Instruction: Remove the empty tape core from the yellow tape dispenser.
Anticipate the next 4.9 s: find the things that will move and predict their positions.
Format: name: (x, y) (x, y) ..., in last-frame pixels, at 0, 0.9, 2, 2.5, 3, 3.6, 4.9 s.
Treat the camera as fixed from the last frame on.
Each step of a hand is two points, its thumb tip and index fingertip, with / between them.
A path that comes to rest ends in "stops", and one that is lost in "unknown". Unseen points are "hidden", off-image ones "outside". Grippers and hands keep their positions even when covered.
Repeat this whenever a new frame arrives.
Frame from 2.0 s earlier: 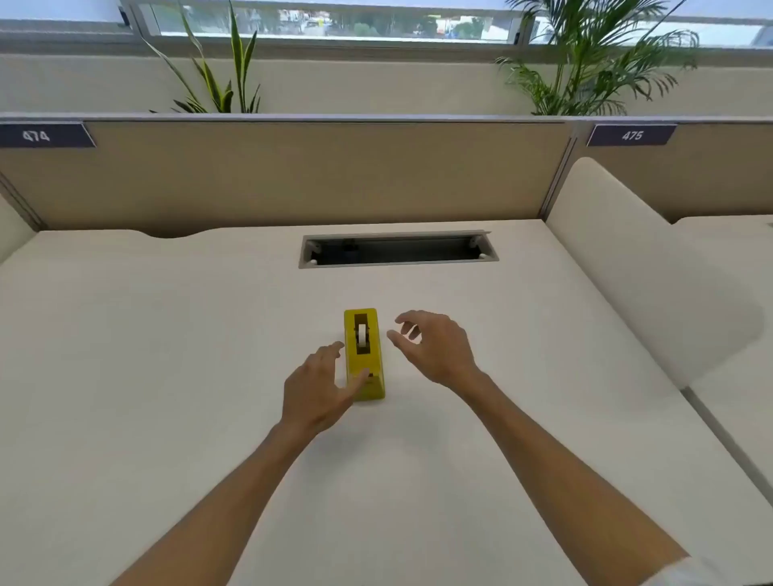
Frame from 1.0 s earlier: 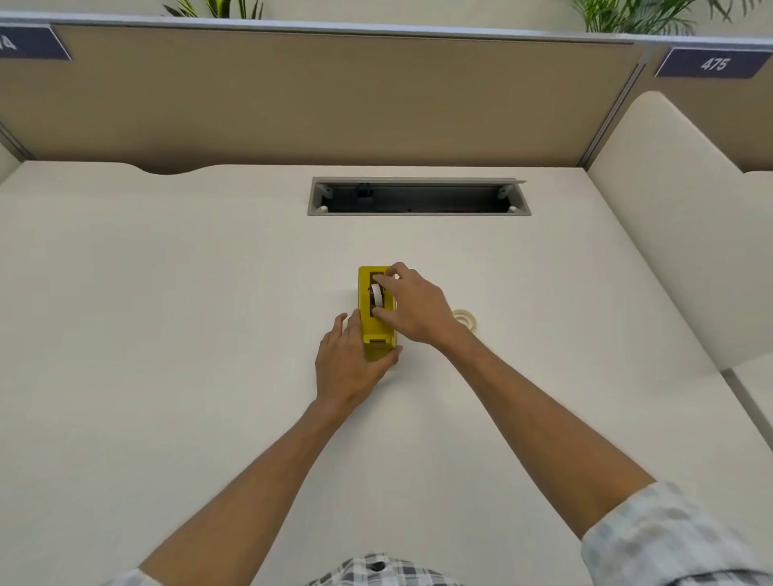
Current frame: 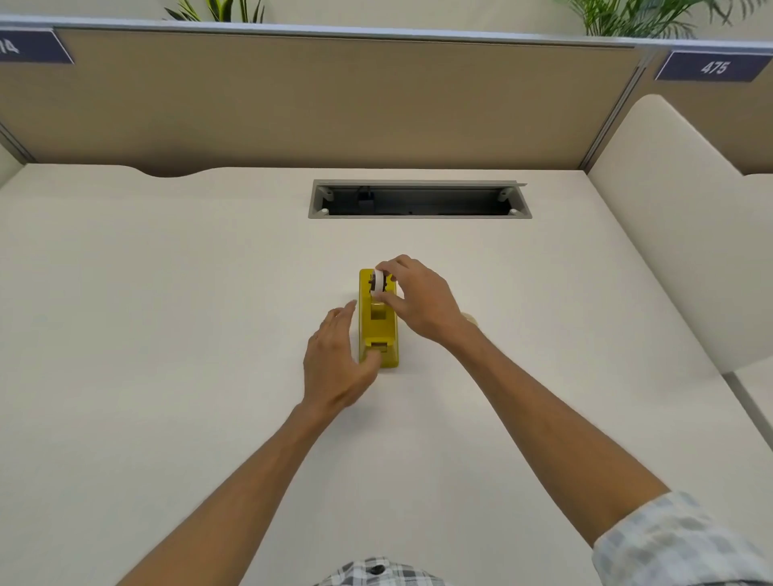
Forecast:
empty white tape core: (378, 282) (403, 288) (398, 290) (402, 286) (401, 285) (399, 285) (436, 327)
black dispenser spindle: (374, 284) (393, 288) (404, 287) (412, 291) (410, 290) (408, 289) (395, 302)
left hand: (375, 345)/(354, 301) (387, 294)/(390, 280) (394, 297)/(394, 272) (408, 289)/(394, 292) (391, 275)/(403, 291) (388, 282)/(401, 284) (380, 299)/(391, 287)
right hand: (375, 293)/(379, 268) (395, 303)/(399, 272) (403, 300)/(407, 282) (397, 298)/(404, 268) (393, 303)/(405, 268) (397, 298)/(402, 268) (428, 322)/(436, 296)

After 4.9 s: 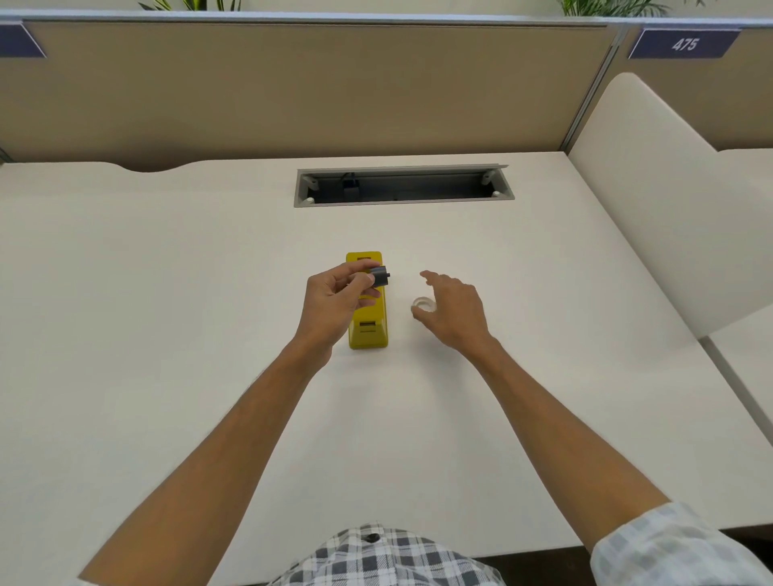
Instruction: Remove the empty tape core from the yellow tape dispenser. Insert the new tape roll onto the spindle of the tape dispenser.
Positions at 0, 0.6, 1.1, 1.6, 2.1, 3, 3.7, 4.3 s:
new clear tape roll: hidden hidden (449, 304) (449, 300) (417, 268) (393, 273) (395, 271) (382, 276)
left hand: (365, 277)/(376, 264) (376, 286)/(380, 271) (370, 289)/(373, 274) (372, 290)/(375, 274) (381, 287)/(377, 266) (387, 286)/(384, 262) (389, 285)/(383, 267) (386, 295)/(386, 265)
right hand: (415, 300)/(422, 275) (393, 282)/(390, 271) (446, 318)/(450, 292) (445, 306)/(450, 292) (422, 274)/(416, 265) (395, 283)/(395, 264) (387, 269)/(397, 266) (378, 275)/(386, 280)

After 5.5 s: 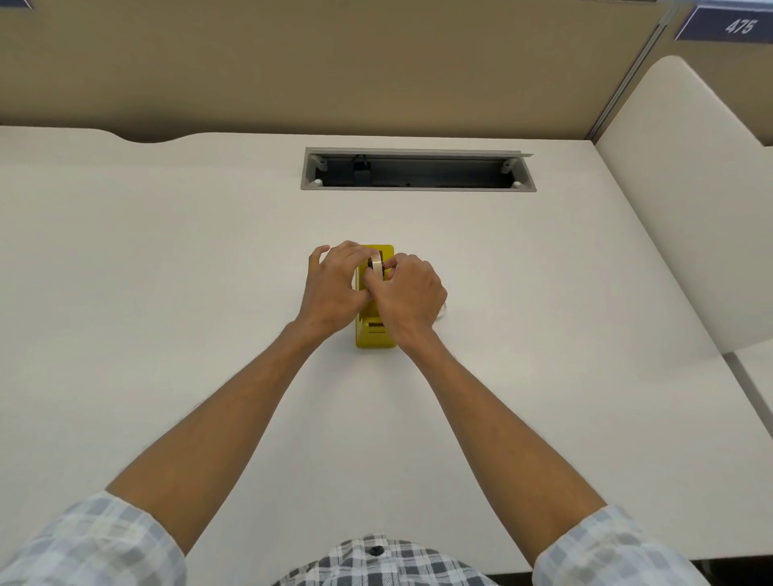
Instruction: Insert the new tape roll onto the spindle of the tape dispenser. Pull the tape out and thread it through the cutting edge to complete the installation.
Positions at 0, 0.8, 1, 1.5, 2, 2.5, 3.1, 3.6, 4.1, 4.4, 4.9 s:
right hand: (374, 264)/(384, 274) (370, 274)/(384, 270) (376, 280)/(380, 273) (390, 301)/(379, 285) (392, 295)/(382, 275) (391, 291)/(382, 272) (390, 289)/(382, 273) (392, 289)/(383, 272) (392, 285)/(385, 269) (391, 284)/(384, 267) (388, 278)/(382, 261)

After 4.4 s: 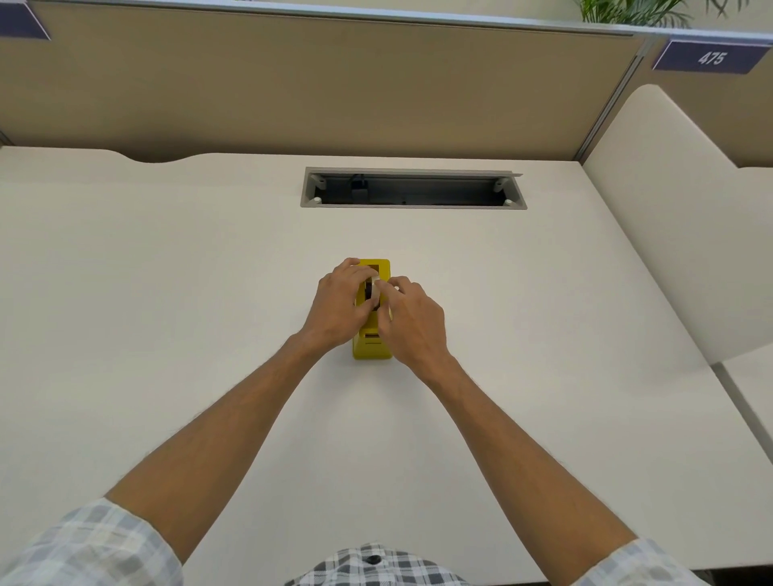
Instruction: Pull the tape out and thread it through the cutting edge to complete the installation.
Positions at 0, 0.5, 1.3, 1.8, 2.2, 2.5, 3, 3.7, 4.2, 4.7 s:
right hand: (387, 296)/(381, 280) (384, 290)/(378, 274) (383, 276)/(379, 278) (383, 274)/(381, 280) (385, 278)/(384, 284) (385, 278)/(386, 285) (384, 294)/(385, 300) (385, 300)/(385, 306) (388, 298)/(387, 302) (388, 296)/(388, 300)

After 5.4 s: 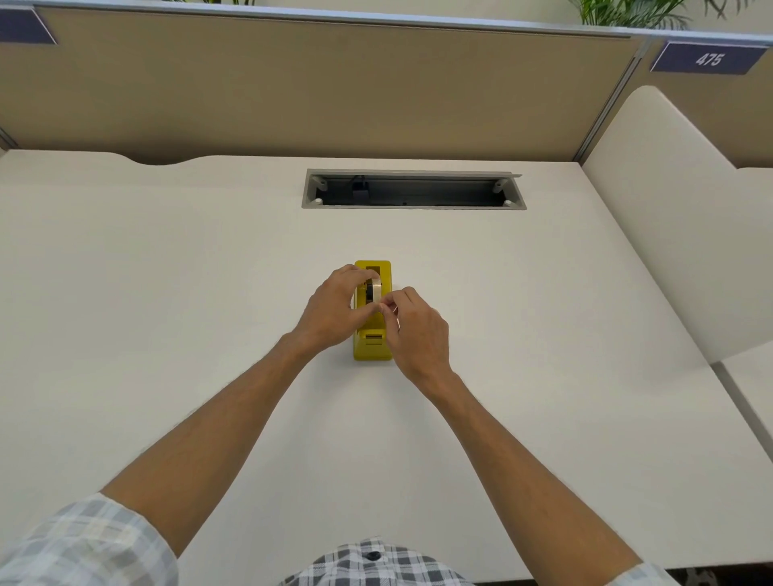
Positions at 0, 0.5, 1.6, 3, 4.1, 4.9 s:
left hand: (380, 303)/(376, 277) (366, 310)/(371, 270) (368, 309)/(362, 267) (368, 309)/(365, 274) (364, 345)/(366, 327) (363, 346)/(365, 327)
right hand: (386, 301)/(386, 304) (385, 307)/(385, 310) (386, 318)/(385, 321) (380, 343)/(382, 343) stops

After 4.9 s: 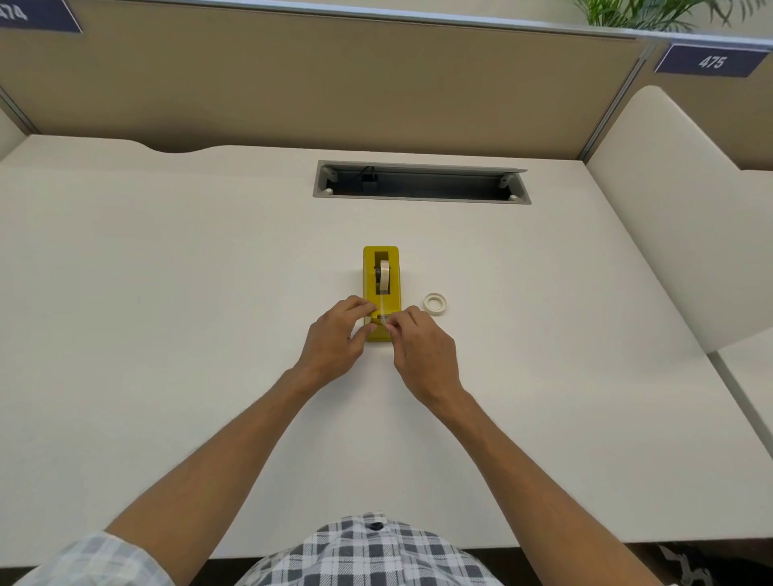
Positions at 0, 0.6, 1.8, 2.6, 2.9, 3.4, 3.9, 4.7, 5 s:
right hand: (391, 324)/(392, 324) (392, 327)/(393, 324) (390, 333)/(391, 328) (388, 323)/(399, 303) (386, 324)/(392, 306) stops

